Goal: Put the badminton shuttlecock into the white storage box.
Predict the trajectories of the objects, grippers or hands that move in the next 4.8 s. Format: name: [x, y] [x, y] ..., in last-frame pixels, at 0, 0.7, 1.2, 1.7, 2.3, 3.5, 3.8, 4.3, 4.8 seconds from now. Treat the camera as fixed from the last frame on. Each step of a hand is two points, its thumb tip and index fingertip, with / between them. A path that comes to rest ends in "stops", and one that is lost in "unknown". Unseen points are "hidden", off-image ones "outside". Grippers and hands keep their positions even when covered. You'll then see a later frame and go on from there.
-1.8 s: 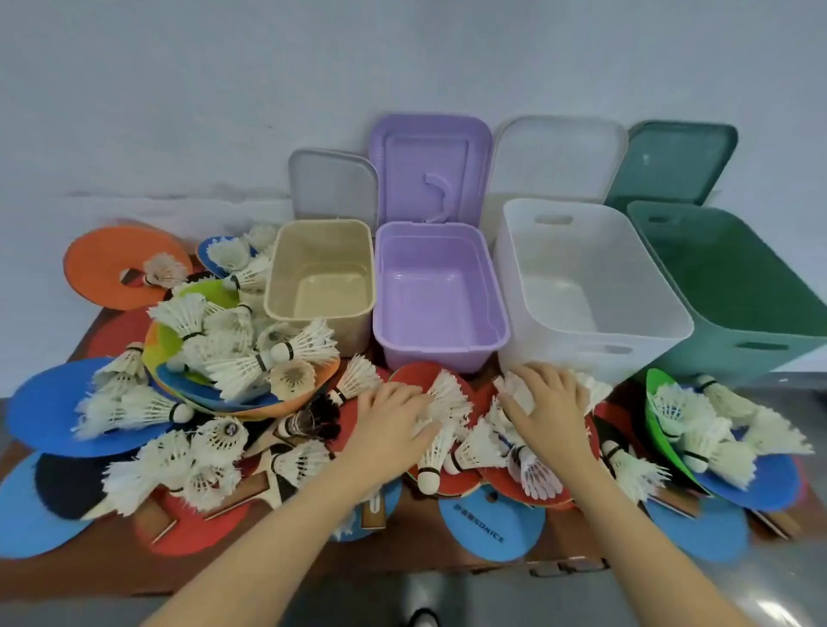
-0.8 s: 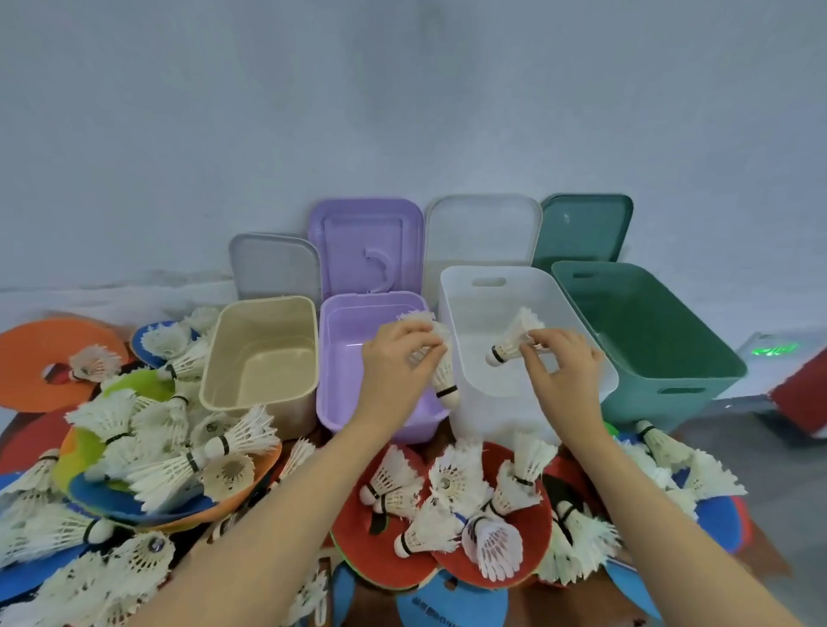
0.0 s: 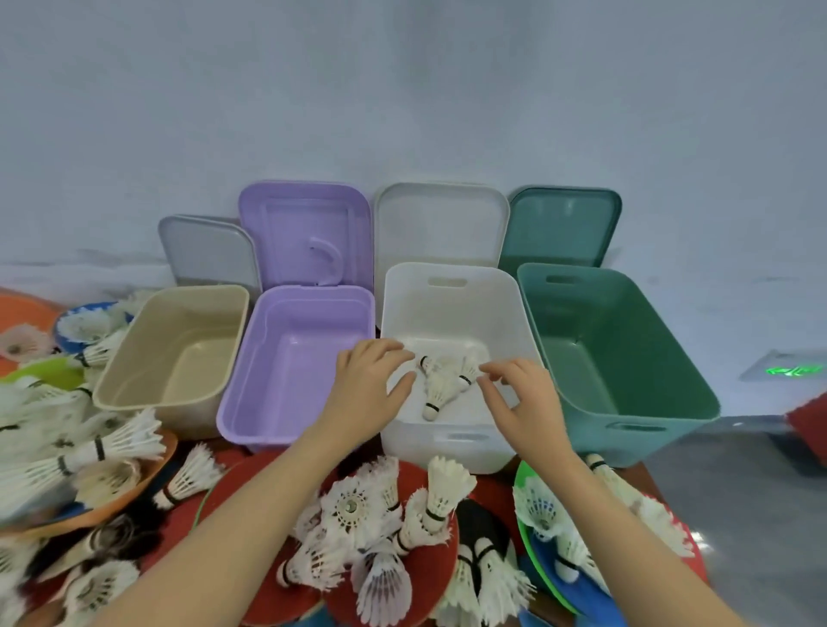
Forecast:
white feather shuttlecock: [446, 487] [468, 484] [482, 465] [497, 361] hidden hidden hidden hidden hidden
white feather shuttlecock: [421, 521] [423, 518] [420, 484] [436, 336] hidden hidden hidden hidden hidden
white feather shuttlecock: [539, 507] [539, 507] [539, 507] [539, 507] [539, 507] [518, 370] [463, 331] hidden hidden
white feather shuttlecock: [571, 549] [571, 549] [571, 549] [571, 549] [571, 549] [566, 392] [520, 348] hidden hidden
left hand: [412, 372]/[412, 358] [433, 545]/[418, 467] [435, 511]/[420, 454] [438, 355]/[429, 296] [541, 458]/[538, 410] [521, 374]/[513, 376] [460, 334]/[458, 322] [563, 419]/[551, 395] [653, 593]/[625, 520]
right hand: [483, 376]/[480, 371] [474, 489]/[471, 490] [495, 476]/[490, 470] [507, 353]/[504, 338] [613, 472]/[611, 456] [583, 392]/[581, 389] [527, 346]/[522, 339] [635, 416]/[623, 413] [649, 541]/[655, 489]

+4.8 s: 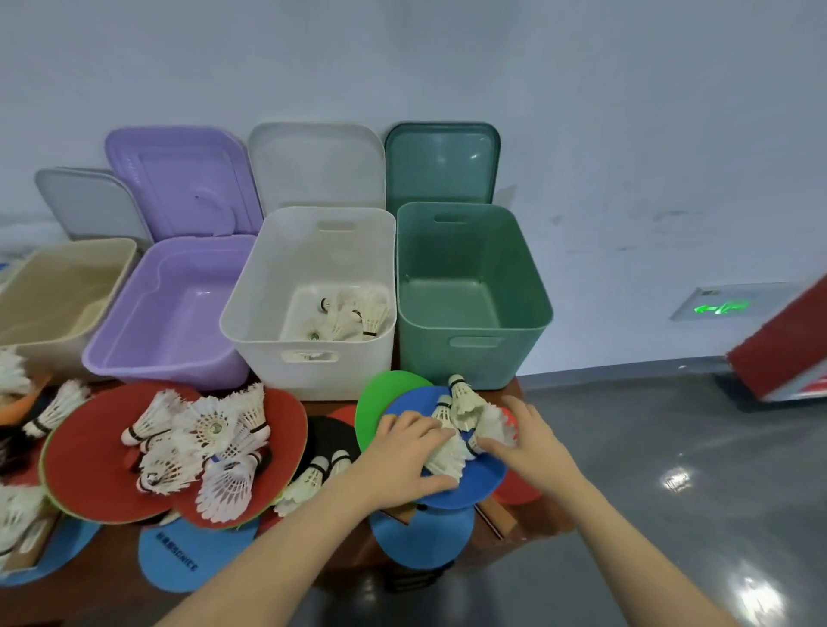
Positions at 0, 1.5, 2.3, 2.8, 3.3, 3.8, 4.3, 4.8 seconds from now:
white feather shuttlecock: [447, 455] [312, 310] hidden hidden hidden hidden hidden hidden
white feather shuttlecock: [491, 428] [351, 312] hidden hidden hidden hidden hidden hidden
white feather shuttlecock: [443, 414] [443, 414] [443, 414] [458, 425] [409, 385] [303, 273] [295, 322] hidden
white feather shuttlecock: [465, 401] [465, 401] [465, 401] [474, 407] [453, 385] [370, 270] [332, 323] hidden
left hand: [458, 475]/[456, 422] [305, 281]/[283, 229] [436, 400]/[434, 388] [463, 431]/[458, 399] [417, 415]/[417, 376] [309, 311]/[307, 277] [289, 334]/[289, 301] [276, 499]/[282, 482]
right hand: [478, 439]/[499, 398] [346, 288]/[360, 249] [461, 391]/[462, 376] [474, 418]/[469, 395] [456, 403]/[452, 382] [367, 297]/[371, 276] [344, 319]/[346, 303] [321, 468]/[326, 453]

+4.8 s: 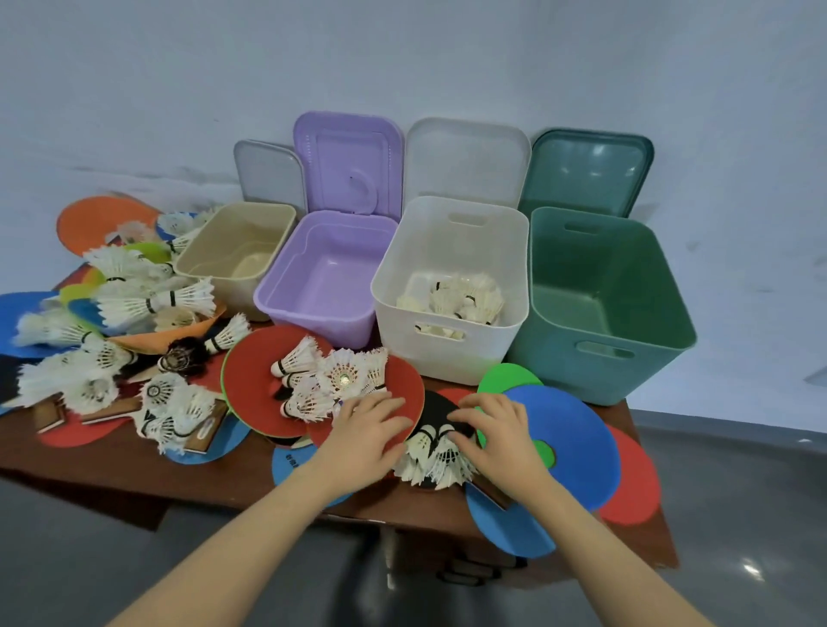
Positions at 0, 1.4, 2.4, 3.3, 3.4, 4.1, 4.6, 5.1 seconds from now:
white feather shuttlecock: [415, 456] [428, 263] hidden hidden hidden hidden hidden hidden
white feather shuttlecock: [447, 459] [471, 274] hidden hidden hidden hidden hidden hidden
white feather shuttlecock: [344, 375] [344, 375] [344, 375] [344, 380] [345, 377] [408, 235] [415, 269] hidden
pinkish white plastic shuttlecock: [357, 429] [357, 429] [357, 429] [390, 402] [390, 397] [468, 253] [449, 264] hidden
left hand: [402, 448]/[403, 436] [416, 241]/[419, 238] [337, 322]/[348, 311] [360, 397]/[360, 335] [359, 386]/[357, 331] [413, 252]/[401, 195] [386, 269]/[387, 245] [308, 385]/[319, 352]
right hand: [448, 431]/[449, 420] [487, 251]/[484, 252] [398, 330]/[405, 319] [379, 406]/[396, 381] [383, 401]/[398, 374] [460, 256]/[476, 232] [451, 285]/[454, 268] [347, 412]/[386, 359]

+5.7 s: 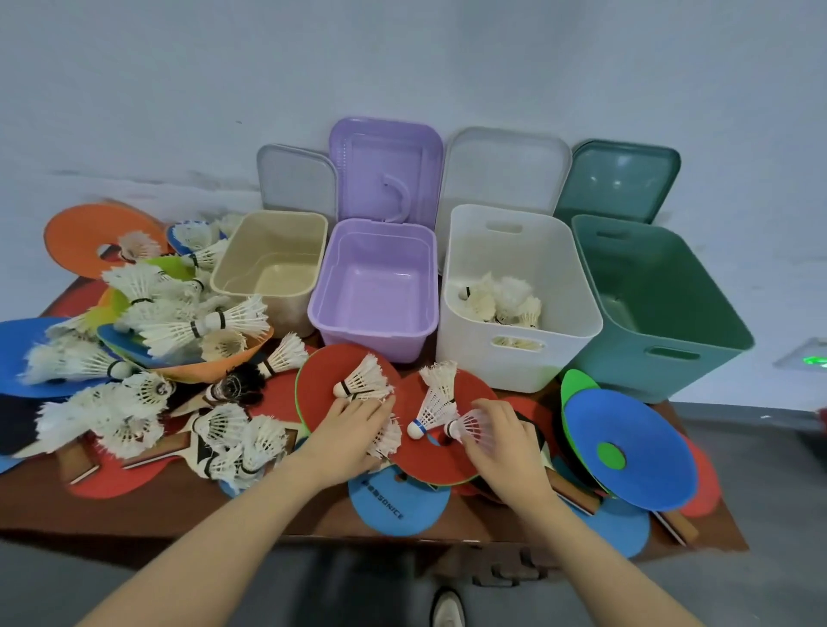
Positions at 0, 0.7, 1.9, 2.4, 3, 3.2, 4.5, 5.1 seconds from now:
pinkish white plastic shuttlecock: [470, 427] [540, 279] [544, 313] stops
white feather shuttlecock: [382, 436] [479, 266] hidden hidden hidden hidden hidden hidden
white feather shuttlecock: [439, 380] [439, 380] [439, 380] [439, 380] [460, 366] [449, 338] [480, 258] hidden
white shuttlecock with blue band: [432, 414] [432, 414] [432, 414] [432, 414] [460, 413] [453, 388] hidden hidden
left hand: [389, 454]/[398, 386] [478, 286]/[463, 248] [416, 321]/[414, 307] [435, 382]/[444, 356] [453, 369]/[450, 370] [433, 343]/[432, 339] [425, 257]/[423, 250] [364, 366]/[373, 335]
right hand: [463, 427]/[470, 399] [535, 281]/[547, 252] [472, 336]/[473, 327] [452, 410]/[452, 410] [481, 412]/[478, 412] [475, 387]/[475, 387] [487, 270]/[483, 268] [372, 400]/[389, 366]

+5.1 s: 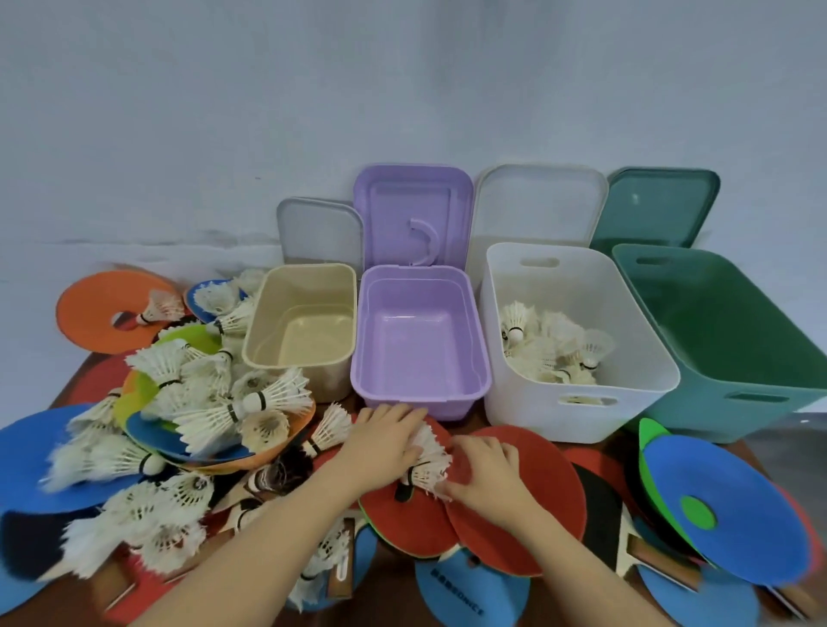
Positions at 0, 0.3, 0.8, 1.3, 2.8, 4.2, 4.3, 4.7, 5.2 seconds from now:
white feather shuttlecock: [424, 441] [422, 446] [393, 434] [414, 351] hidden hidden hidden hidden hidden
white feather shuttlecock: [428, 472] [431, 473] [423, 481] [460, 397] hidden hidden hidden hidden hidden
white feather shuttlecock: [279, 394] [279, 394] [279, 394] [279, 394] [279, 394] [310, 357] [335, 339] [494, 294] [532, 310]
white feather shuttlecock: [328, 429] [328, 429] [328, 429] [328, 429] [328, 429] [355, 398] [379, 380] [531, 312] [593, 346]
left hand: [423, 441]/[426, 401] [422, 450]/[431, 417] [394, 443]/[400, 404] [416, 364]/[422, 323] [416, 334]/[410, 308] [294, 377]/[305, 349] [320, 361]/[327, 332] [481, 310]/[483, 281] [540, 340]/[543, 308]
right hand: [435, 479]/[446, 434] [431, 487]/[442, 449] [424, 501]/[427, 473] [466, 408]/[469, 383] [477, 332]/[467, 324] [358, 404]/[346, 403] [387, 387]/[376, 384] [547, 320]/[544, 316] [599, 341]/[590, 334]

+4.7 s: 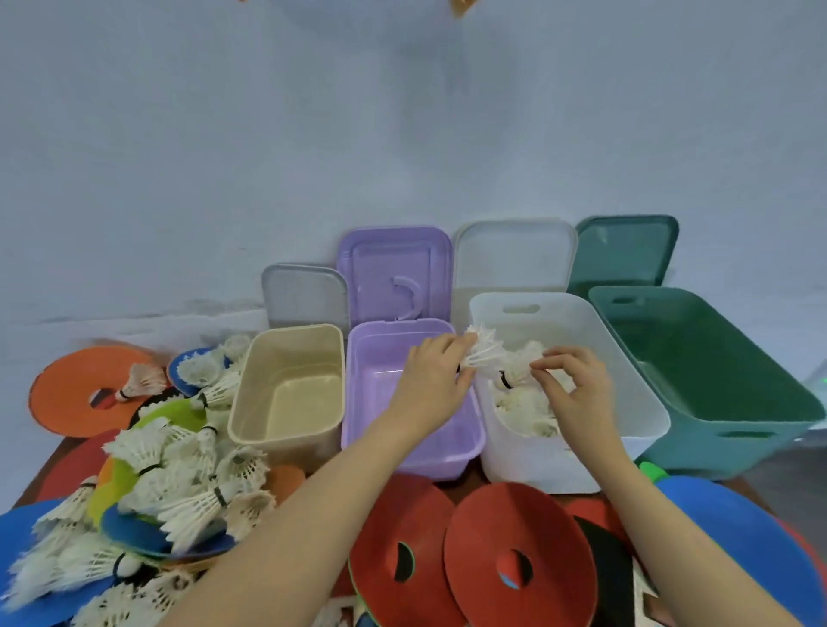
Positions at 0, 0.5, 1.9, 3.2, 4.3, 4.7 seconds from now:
white feather shuttlecock: [481, 350] [520, 360] hidden hidden hidden hidden
white feather shuttlecock: [518, 366] [583, 391] hidden hidden hidden hidden
white feather shuttlecock: outside outside outside [426, 417] hidden hidden
white feather shuttlecock: hidden hidden outside [483, 415] hidden hidden
left hand: [469, 368]/[469, 339] [530, 390]/[530, 358] outside/[247, 610] [435, 436]/[420, 405] [458, 413]/[446, 399] [298, 551]/[304, 514]
right hand: [535, 373]/[531, 370] [587, 387]/[579, 380] [312, 610]/[311, 614] [513, 416]/[513, 418] [520, 411]/[512, 405] [364, 535]/[363, 519]

